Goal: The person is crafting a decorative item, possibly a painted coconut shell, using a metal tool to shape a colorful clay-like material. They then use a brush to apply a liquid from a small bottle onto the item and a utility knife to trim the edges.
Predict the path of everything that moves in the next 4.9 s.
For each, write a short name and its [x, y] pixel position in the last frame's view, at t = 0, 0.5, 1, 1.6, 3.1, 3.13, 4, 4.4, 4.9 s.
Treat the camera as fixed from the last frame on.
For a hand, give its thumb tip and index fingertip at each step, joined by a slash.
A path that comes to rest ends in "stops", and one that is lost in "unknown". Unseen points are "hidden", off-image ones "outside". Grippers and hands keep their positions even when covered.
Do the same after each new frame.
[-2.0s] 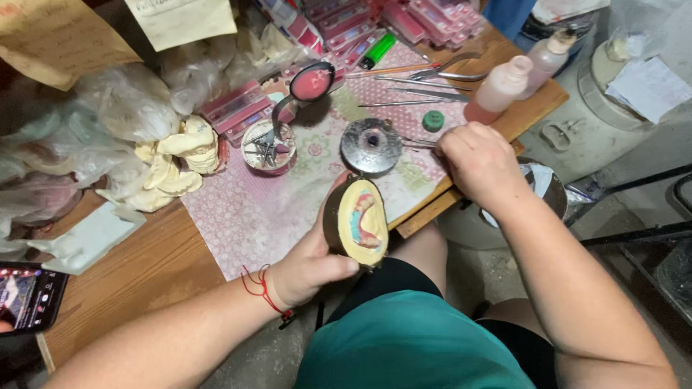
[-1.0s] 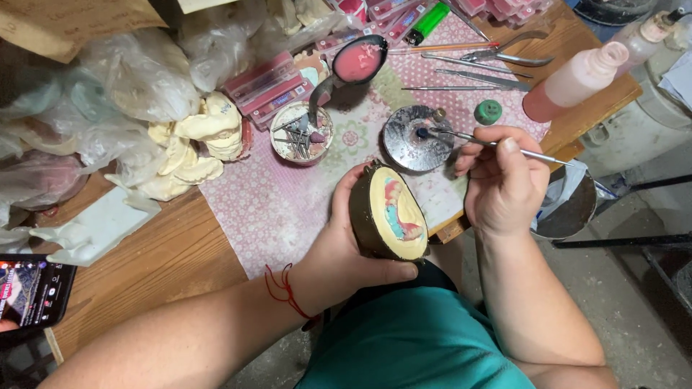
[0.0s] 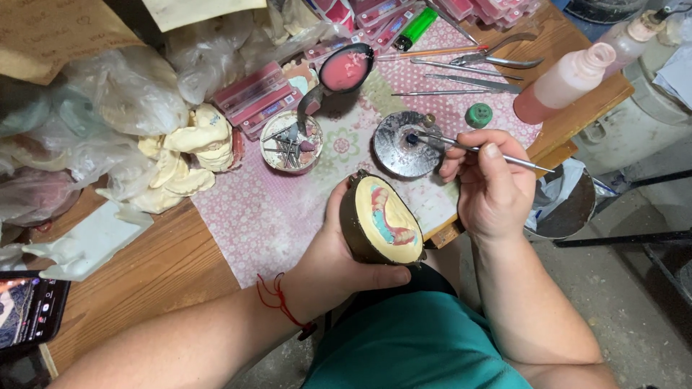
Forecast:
round metal dental flask with plaster and denture: [382, 219] [378, 222] [382, 220] [390, 230] stops
left hand: [402, 278]/[359, 178] [402, 278]/[360, 182] [398, 279]/[358, 170] [404, 293]/[374, 172] stops
right hand: [486, 145]/[466, 140] [483, 155]/[464, 127] [480, 154]/[458, 138] [479, 155]/[458, 146] stops

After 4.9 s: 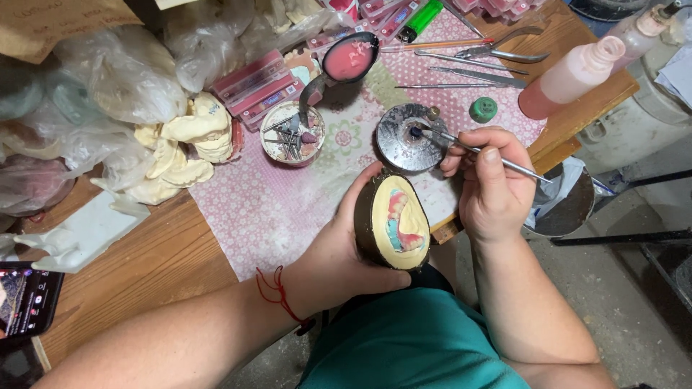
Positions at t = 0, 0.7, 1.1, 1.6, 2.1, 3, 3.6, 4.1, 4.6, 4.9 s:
round metal dental flask with plaster and denture: [393, 219] [391, 217] [391, 218] [388, 218] [390, 219] [391, 221] [392, 241] stops
double-ended metal wax spatula: [484, 156] [477, 231] [477, 237] [474, 255] [477, 267] [490, 133] [541, 201] [522, 201] [509, 186] [504, 181]
left hand: [407, 281]/[375, 164] [407, 280]/[375, 161] [406, 278]/[376, 160] [403, 277]/[375, 162] [403, 281]/[376, 161] [389, 253]/[374, 165] [376, 233]/[422, 227] [380, 238]/[420, 222] [378, 239]/[424, 211] [377, 241]/[425, 211]
right hand: [487, 149]/[468, 140] [497, 236]/[462, 227] [489, 244]/[457, 234] [475, 262]/[443, 247] [473, 277]/[447, 255] [498, 125]/[479, 123] [560, 202]/[521, 203] [519, 208]/[495, 207] [515, 182]/[491, 191] [515, 174]/[492, 185]

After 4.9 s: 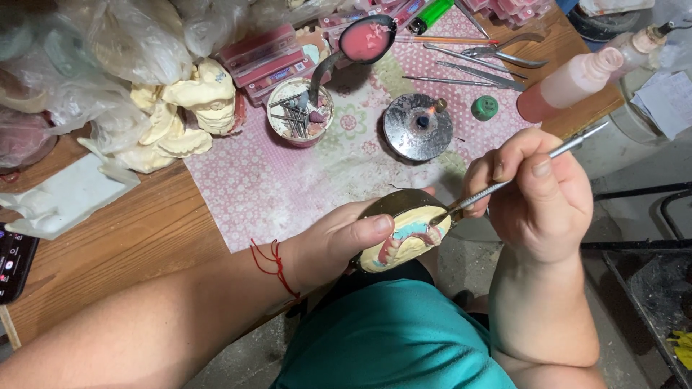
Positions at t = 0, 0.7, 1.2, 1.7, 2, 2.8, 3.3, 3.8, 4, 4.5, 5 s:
round metal dental flask with plaster and denture: [402, 230] [402, 235] [403, 231] [397, 213] stops
double-ended metal wax spatula: [519, 172] [501, 185] [535, 155] [483, 142] [482, 144] [483, 146] [445, 232] [436, 242] [437, 241] [444, 232] [441, 235]
left hand: [390, 223]/[431, 199] [386, 222]/[432, 211] [381, 217]/[430, 202] [367, 197]/[418, 186] [366, 198]/[422, 195] [370, 198]/[418, 183] [370, 196]/[419, 186] [367, 191]/[407, 181] [366, 192]/[408, 180] [362, 187]/[411, 185] [364, 181]/[415, 194]
right hand: [533, 164]/[504, 176] [520, 169]/[494, 182] [573, 145]/[523, 148] [487, 137]/[473, 131] [492, 140]/[475, 135] [494, 144]/[475, 136] [459, 254]/[433, 228] [448, 260]/[423, 240] [449, 258]/[424, 237] [456, 250]/[433, 228] [455, 257]/[428, 229]

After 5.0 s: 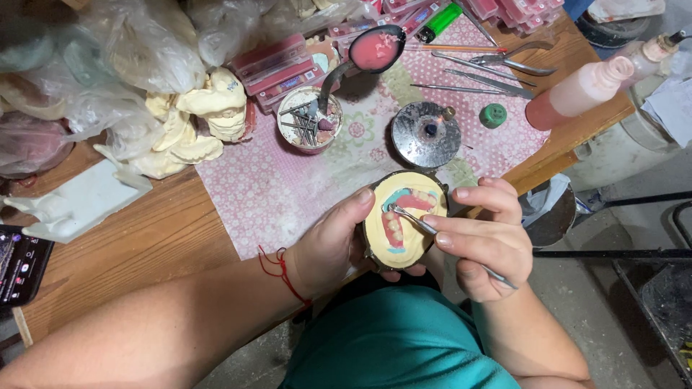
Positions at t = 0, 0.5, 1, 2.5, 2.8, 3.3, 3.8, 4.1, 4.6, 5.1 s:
round metal dental flask with plaster and denture: [405, 219] [409, 227] [413, 233] [403, 202] [404, 208] [407, 214] [402, 209] [402, 208] [400, 208] [397, 203]
double-ended metal wax spatula: [453, 246] [473, 245] [489, 250] [543, 209] [522, 220] [524, 211] [508, 270] [503, 284] [485, 291] [553, 171]
left hand: [375, 190]/[426, 204] [385, 197]/[419, 216] [392, 200]/[420, 221] [397, 234]/[397, 160] [398, 240]/[405, 167] [396, 241]/[410, 172] [393, 234]/[402, 170] [394, 234]/[404, 175] [393, 232]/[392, 170] [386, 226]/[388, 170]
right hand: [468, 269]/[439, 240] [490, 264]/[448, 248] [506, 274]/[458, 259] [550, 215]/[523, 204] [532, 226]/[505, 218] [535, 218]/[512, 213] [519, 282]/[485, 259] [509, 301]/[481, 273] [490, 308]/[467, 276] [516, 233]/[545, 148]

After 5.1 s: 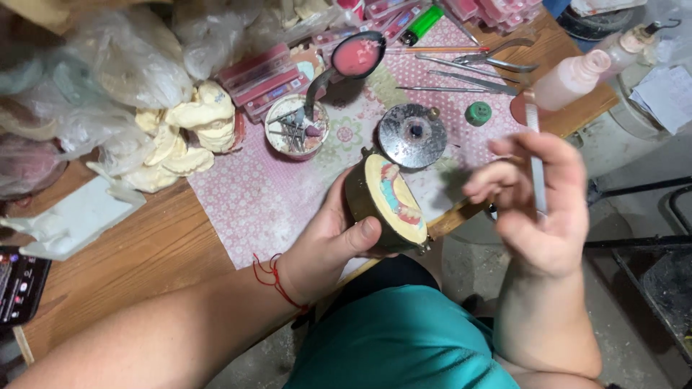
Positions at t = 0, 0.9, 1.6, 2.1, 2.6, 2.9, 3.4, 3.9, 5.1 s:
round metal dental flask with plaster and denture: [386, 202] [375, 194] [380, 200] [405, 265] [409, 278] [410, 274] [410, 289] [414, 278] [413, 277]
double-ended metal wax spatula: [536, 162] [483, 143] stops
flat-handled metal scalpel: [477, 81] hidden [469, 50] [453, 240] [442, 258] [459, 231] [679, 160] [525, 214] [459, 253]
left hand: [375, 224]/[376, 170] [381, 242]/[362, 170] [386, 252]/[366, 168] [383, 225]/[438, 230] [396, 233]/[406, 288] [389, 229]/[417, 281] [384, 236]/[448, 254] [394, 236]/[446, 245] [402, 234]/[446, 279]
right hand: [504, 225]/[527, 140] [473, 80]/[468, 70] [502, 79]/[477, 49] [485, 243]/[442, 230] [460, 262]/[455, 247] [475, 230]/[476, 224] [656, 142]/[669, 191] [539, 234]/[520, 208] [446, 259]/[485, 249]

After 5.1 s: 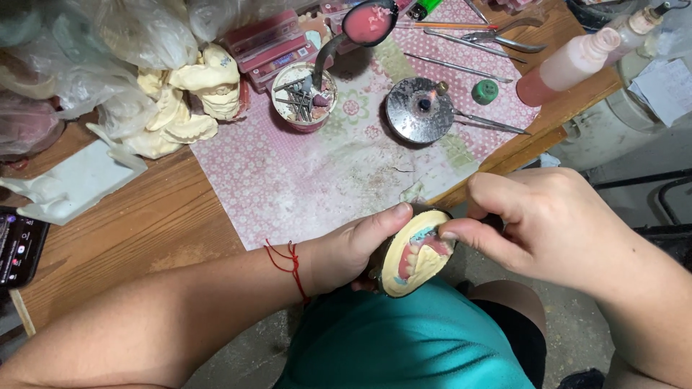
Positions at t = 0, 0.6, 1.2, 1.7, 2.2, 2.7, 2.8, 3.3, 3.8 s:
round metal dental flask with plaster and denture: [415, 251] [418, 248] [417, 247] [422, 238] [589, 229] [639, 243] [630, 239] [640, 231] [619, 229]
flat-handled metal scalpel: [465, 224] [476, 222] [469, 220] [507, 176] [673, 192] [665, 309] [652, 300] [640, 279] [633, 277]
left hand: [406, 207]/[447, 254] [404, 206]/[444, 232] [406, 206]/[442, 234] [404, 209]/[439, 196] [573, 281]/[621, 183] [650, 322]/[631, 186] [643, 317]/[621, 182] [653, 313]/[633, 186] [632, 305]/[613, 178]
right hand: [449, 233]/[488, 224] [459, 233]/[493, 224] [450, 228]/[494, 223] [494, 194]/[519, 173] [665, 207]/[671, 198] [665, 316]/[682, 312] [661, 311]/[665, 311] [651, 289]/[655, 294] [640, 289]/[644, 290]

